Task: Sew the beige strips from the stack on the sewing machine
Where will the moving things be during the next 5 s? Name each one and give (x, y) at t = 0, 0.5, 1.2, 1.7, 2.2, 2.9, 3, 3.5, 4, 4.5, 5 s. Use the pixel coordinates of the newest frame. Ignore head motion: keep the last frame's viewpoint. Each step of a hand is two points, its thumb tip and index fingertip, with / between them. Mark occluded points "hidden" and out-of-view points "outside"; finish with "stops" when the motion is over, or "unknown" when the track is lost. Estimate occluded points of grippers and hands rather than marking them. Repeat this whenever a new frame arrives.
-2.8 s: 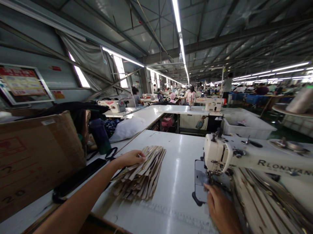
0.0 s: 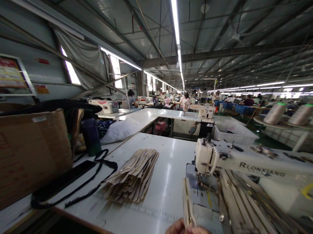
beige zipper strip: hidden (179, 201) (192, 188) (191, 190) (193, 189) (194, 190) (194, 190) (194, 191) (197, 186) stops

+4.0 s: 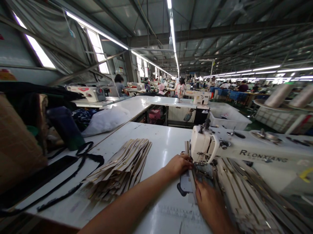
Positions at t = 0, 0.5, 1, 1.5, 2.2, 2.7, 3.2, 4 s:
left hand: (192, 169)/(193, 169) (193, 165)/(193, 168) (192, 164)/(193, 167) (192, 164)/(193, 167) (192, 163)/(193, 167) (192, 163)/(193, 166) (192, 163)/(192, 166) (193, 183)/(197, 184)
right hand: (201, 187)/(194, 178) (201, 185)/(194, 174) (200, 185)/(194, 181) (200, 185)/(194, 180) (199, 183)/(194, 179) (200, 185)/(194, 180) (199, 184)/(194, 178) (201, 193)/(198, 192)

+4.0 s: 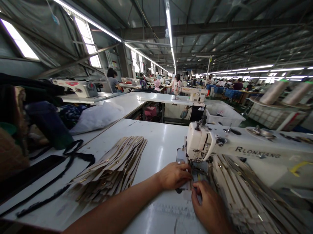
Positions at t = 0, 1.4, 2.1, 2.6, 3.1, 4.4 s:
beige zipper strip: (190, 170) (190, 170) (189, 166) (189, 165) (190, 165) (191, 187)
left hand: (189, 180)/(193, 180) (189, 179)/(191, 175) (188, 180)/(190, 163) (188, 180)/(191, 163) (188, 180)/(191, 163) (207, 195)/(199, 185)
right hand: (197, 190)/(193, 188) (195, 184)/(191, 180) (194, 184)/(191, 174) (193, 184)/(190, 175) (193, 184)/(190, 176) (191, 180)/(187, 173)

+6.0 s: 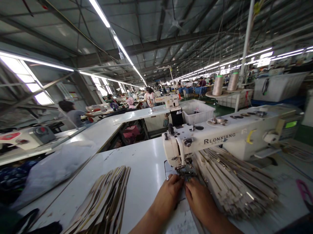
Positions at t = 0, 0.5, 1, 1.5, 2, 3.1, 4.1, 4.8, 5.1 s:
left hand: (183, 188)/(189, 182) (180, 188)/(187, 184) (181, 187)/(186, 185) (181, 187)/(185, 184) (180, 183)/(185, 183) (181, 186)/(188, 182) (181, 188)/(185, 187) (179, 185)/(182, 184) (179, 186)/(182, 185)
right hand: (189, 186)/(184, 189) (189, 186)/(184, 189) (188, 186)/(183, 187) (188, 187)/(184, 188) (188, 186)/(183, 187) (189, 187)/(184, 188) (192, 191)/(185, 193) (185, 184)/(181, 182) (185, 185)/(181, 183)

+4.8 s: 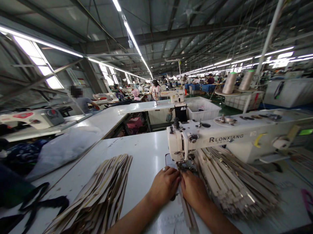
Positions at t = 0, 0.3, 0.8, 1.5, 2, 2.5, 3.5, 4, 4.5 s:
beige zipper strip: (184, 203) (184, 205) (181, 204) (111, 187) (106, 189) hidden hidden hidden hidden
beige zipper strip: hidden hidden hidden hidden hidden hidden (245, 169) (206, 171) (164, 173)
left hand: (178, 179)/(181, 177) (178, 179)/(181, 178) (174, 182)/(178, 182) (120, 158)/(123, 159) (98, 182)/(90, 188) (182, 182)/(180, 188) (181, 184)/(180, 190) (191, 224)/(191, 228) (170, 166)/(168, 170)
right hand: (185, 178)/(181, 176) (184, 179)/(180, 177) (182, 181)/(177, 179) (183, 181)/(177, 177) (183, 181)/(177, 177) (239, 167)/(233, 163) (254, 174)/(253, 176) unknown

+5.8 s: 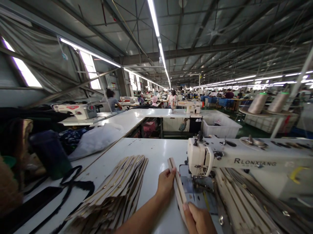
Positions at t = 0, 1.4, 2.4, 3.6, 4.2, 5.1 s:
beige zipper strip: (179, 193) (192, 198) (193, 189) (197, 189) (196, 192) (196, 189)
left hand: (176, 167)/(177, 173) (190, 190)/(193, 190) (193, 178)/(193, 183) (193, 196)/(195, 191) (195, 201)/(201, 199) (196, 198)/(198, 196)
right hand: (185, 207)/(184, 220) (204, 213)/(195, 207) (203, 200)/(195, 195) (203, 204)/(197, 198) (203, 211)/(202, 215) (202, 205)/(197, 202)

